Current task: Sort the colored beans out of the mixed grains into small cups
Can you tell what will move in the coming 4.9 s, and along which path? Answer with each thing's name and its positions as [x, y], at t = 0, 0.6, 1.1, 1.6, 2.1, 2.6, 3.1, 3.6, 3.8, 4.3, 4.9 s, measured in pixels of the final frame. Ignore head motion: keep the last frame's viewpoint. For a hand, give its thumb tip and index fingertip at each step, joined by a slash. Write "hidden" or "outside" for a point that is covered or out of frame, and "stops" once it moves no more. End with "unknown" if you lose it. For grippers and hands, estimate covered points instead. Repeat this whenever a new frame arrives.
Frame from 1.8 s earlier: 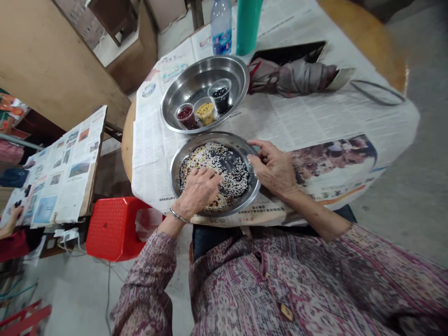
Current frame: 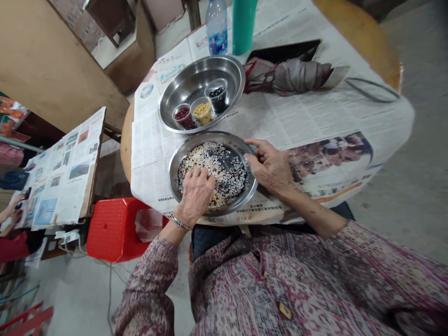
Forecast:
left hand: [212, 183]/[214, 184] [215, 175]/[216, 172] [223, 181]/[225, 182] [231, 191]/[237, 189] [224, 176]/[234, 170] [213, 174]/[224, 167] [230, 174]/[241, 168] [209, 192]/[216, 187] [214, 194]/[220, 188] [211, 186]/[217, 182] [212, 176]/[217, 173]
right hand: [244, 155]/[242, 144] [245, 155]/[242, 143] [245, 155]/[242, 144] [245, 155]/[242, 144] [245, 155]/[242, 144] [245, 155]/[242, 143] [245, 155]/[242, 144] [245, 155]/[243, 145] [239, 158]/[235, 147] [240, 179]/[230, 180] [226, 175]/[224, 178]

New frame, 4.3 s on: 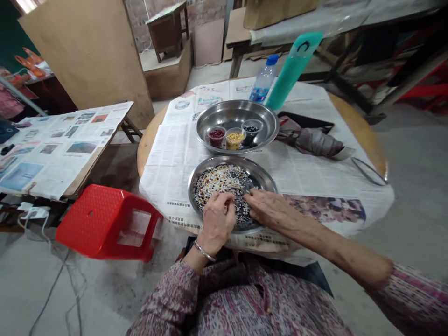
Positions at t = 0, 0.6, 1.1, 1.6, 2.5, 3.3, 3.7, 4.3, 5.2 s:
left hand: [231, 202]/[238, 200] [235, 193]/[243, 191] [226, 192]/[234, 191] [213, 189]/[230, 185] [220, 190]/[226, 193] [220, 188]/[224, 196] [220, 189]/[228, 189] [221, 189]/[228, 185] [223, 189]/[227, 193]
right hand: [254, 205]/[243, 203] [248, 196]/[244, 199] [254, 198]/[250, 195] [253, 193]/[248, 196] [249, 195]/[245, 196] [257, 199]/[247, 190] [251, 187]/[248, 190] [249, 205]/[244, 195] [253, 191]/[248, 188]

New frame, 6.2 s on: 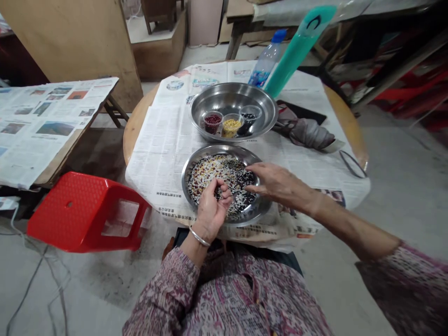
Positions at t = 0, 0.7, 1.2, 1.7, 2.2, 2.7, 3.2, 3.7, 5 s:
left hand: [218, 179]/[221, 183] [218, 177]/[225, 174] [215, 177]/[221, 179] [219, 177]/[225, 174] [216, 177]/[222, 177] [217, 177]/[226, 175] stops
right hand: [245, 183]/[241, 173] [238, 174]/[230, 177] unknown

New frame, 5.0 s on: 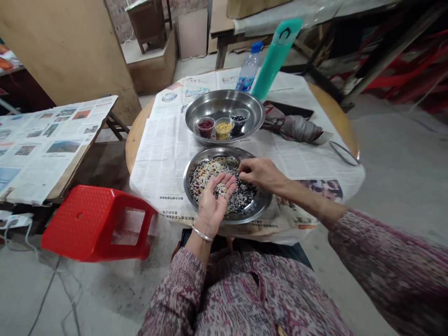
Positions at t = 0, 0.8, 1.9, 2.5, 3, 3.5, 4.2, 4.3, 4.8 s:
handful of black beans and white grains: [220, 190] [220, 191] [217, 192] [218, 194] [221, 192] [218, 198] [213, 206] stops
left hand: [213, 178]/[224, 174] [216, 178]/[221, 177] [215, 177]/[219, 182] [217, 175]/[218, 186] [217, 178]/[225, 176] [215, 174]/[215, 199] stops
right hand: [242, 174]/[239, 175] [248, 182]/[243, 187] [241, 174]/[240, 176] [245, 179]/[240, 179] [239, 173]/[236, 176] [215, 183]/[208, 182] [216, 187]/[216, 187] [205, 186]/[198, 187] [210, 180]/[210, 180]

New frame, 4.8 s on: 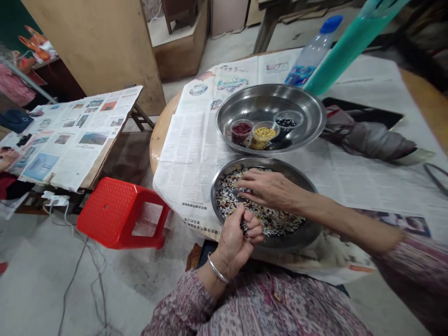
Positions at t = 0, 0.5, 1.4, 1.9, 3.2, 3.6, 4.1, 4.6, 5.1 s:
handful of black beans and white grains: [244, 227] [245, 226] [246, 222] [247, 223] [252, 237] [238, 218] [241, 219] stops
left hand: [246, 200]/[244, 221] [246, 199]/[245, 220] [248, 199]/[248, 215] [249, 199]/[250, 215] [260, 206]/[251, 233] [235, 195]/[238, 212] [236, 199]/[238, 213] [234, 199]/[244, 199] [236, 196]/[241, 206]
right hand: [240, 193]/[239, 191] [259, 205]/[260, 207] [241, 179]/[238, 175] [247, 187]/[242, 189] [253, 199]/[245, 200] [244, 203]/[249, 207] [231, 176]/[231, 176] [247, 175]/[245, 177] [246, 174]/[242, 176]

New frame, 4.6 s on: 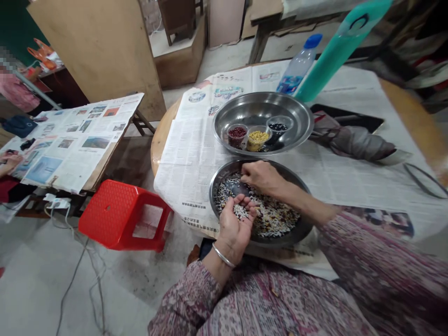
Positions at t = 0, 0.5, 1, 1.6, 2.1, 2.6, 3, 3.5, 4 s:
handful of black beans and white grains: [241, 212] [239, 214] [243, 204] [247, 199] [253, 196] [247, 197] [252, 200] [253, 200] [249, 197]
left hand: [231, 198]/[240, 198] [233, 195]/[238, 204] [234, 184]/[248, 182] [235, 179]/[247, 178] [241, 177]/[255, 169] [237, 178]/[256, 170] [253, 182]/[259, 169] [238, 177]/[266, 171] [230, 178]/[262, 170]
right hand: [243, 176]/[242, 178] [242, 175]/[238, 176] [264, 184]/[259, 184] [278, 195]/[271, 194] [294, 178]/[261, 172] [289, 184]/[270, 177] [267, 201]/[259, 196] [262, 197]/[247, 192] [254, 208]/[247, 209]

